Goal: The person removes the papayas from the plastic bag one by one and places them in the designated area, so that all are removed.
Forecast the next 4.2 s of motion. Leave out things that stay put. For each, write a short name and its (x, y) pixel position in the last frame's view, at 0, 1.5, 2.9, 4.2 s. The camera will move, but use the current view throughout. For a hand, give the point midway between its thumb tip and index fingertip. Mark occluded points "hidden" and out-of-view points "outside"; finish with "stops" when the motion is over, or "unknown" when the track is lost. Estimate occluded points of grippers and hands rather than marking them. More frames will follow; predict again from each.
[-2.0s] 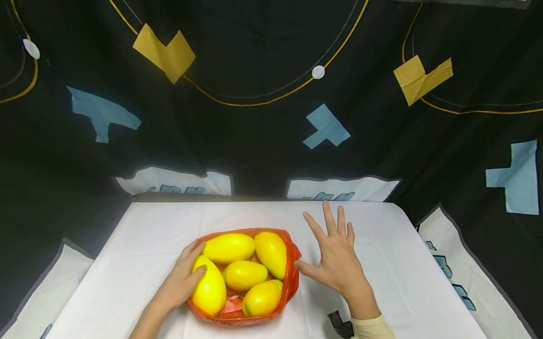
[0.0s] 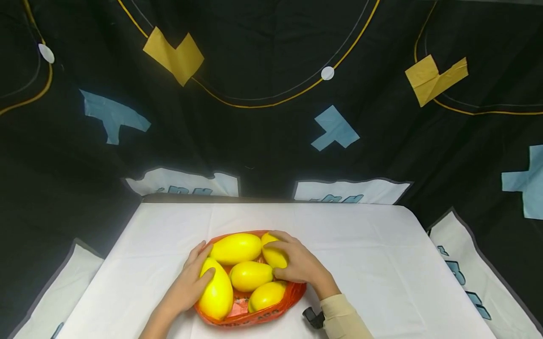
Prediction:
large yellow papaya: (276, 254) (289, 237) (316, 233) (327, 245)
right hand: (264, 259) (276, 243) (303, 236) (313, 240)

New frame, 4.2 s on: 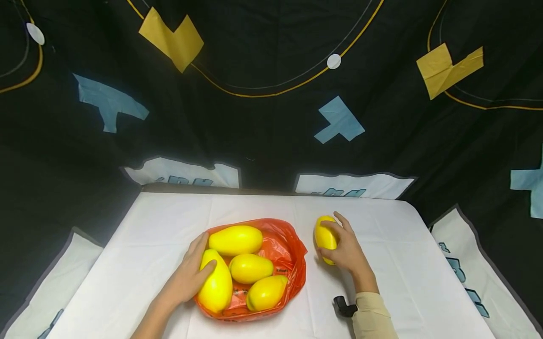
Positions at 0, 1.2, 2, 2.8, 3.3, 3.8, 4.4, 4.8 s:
large yellow papaya: (327, 240) (314, 240) stops
small yellow papaya: (251, 268) (251, 268) (251, 268) (251, 271) (249, 271) (249, 268) (263, 251) (274, 238)
right hand: (313, 235) (287, 214) (246, 239) (237, 272) (238, 274) (239, 271) (251, 256) (262, 241)

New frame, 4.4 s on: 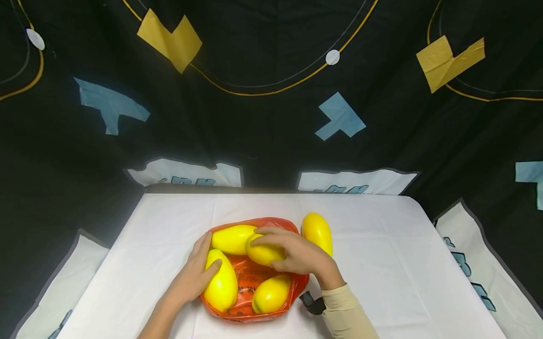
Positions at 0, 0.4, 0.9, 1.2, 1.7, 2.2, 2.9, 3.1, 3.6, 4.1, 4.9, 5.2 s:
small yellow papaya: (266, 250) (277, 236) (296, 222) (308, 217) (330, 214) (344, 218) (348, 237) stops
right hand: (255, 254) (265, 239) (284, 224) (296, 218) (318, 213) (333, 214) (337, 229) (336, 231) (336, 232) (337, 227) (326, 210) (318, 209)

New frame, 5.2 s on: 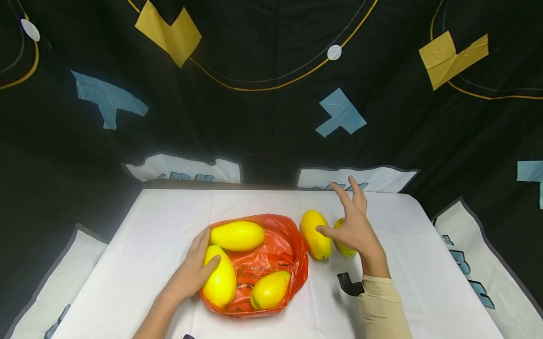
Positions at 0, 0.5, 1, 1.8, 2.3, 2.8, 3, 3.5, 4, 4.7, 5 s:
right hand: (317, 206) (303, 206) (292, 204) (268, 211) (252, 214) (242, 218) (239, 222) (232, 227) (228, 230) (223, 240) (223, 247)

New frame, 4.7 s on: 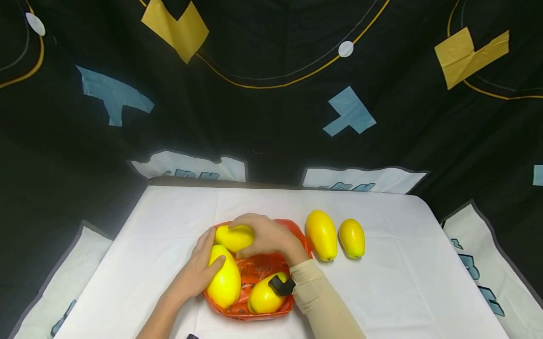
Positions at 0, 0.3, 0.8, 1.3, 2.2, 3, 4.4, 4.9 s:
long yellow papaya: (237, 236) (236, 241) (238, 245) (239, 246) (245, 247) (248, 248) (281, 226) (296, 220)
right hand: (228, 240) (228, 246) (229, 252) (232, 249) (240, 250) (243, 253) (276, 233) (289, 226)

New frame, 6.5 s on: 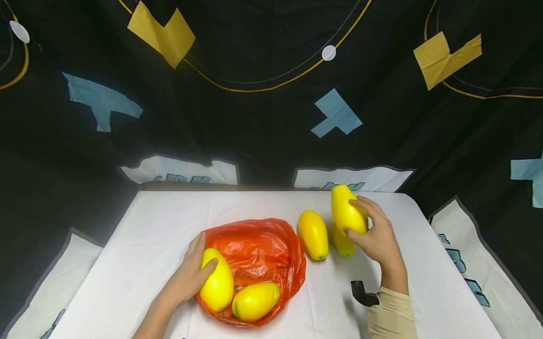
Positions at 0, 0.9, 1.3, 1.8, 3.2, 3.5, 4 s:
long yellow papaya: (349, 212) (369, 221) (370, 229) (369, 237) stops
right hand: (340, 215) (360, 223) (362, 228) (361, 234) (366, 217) (359, 212) (338, 206)

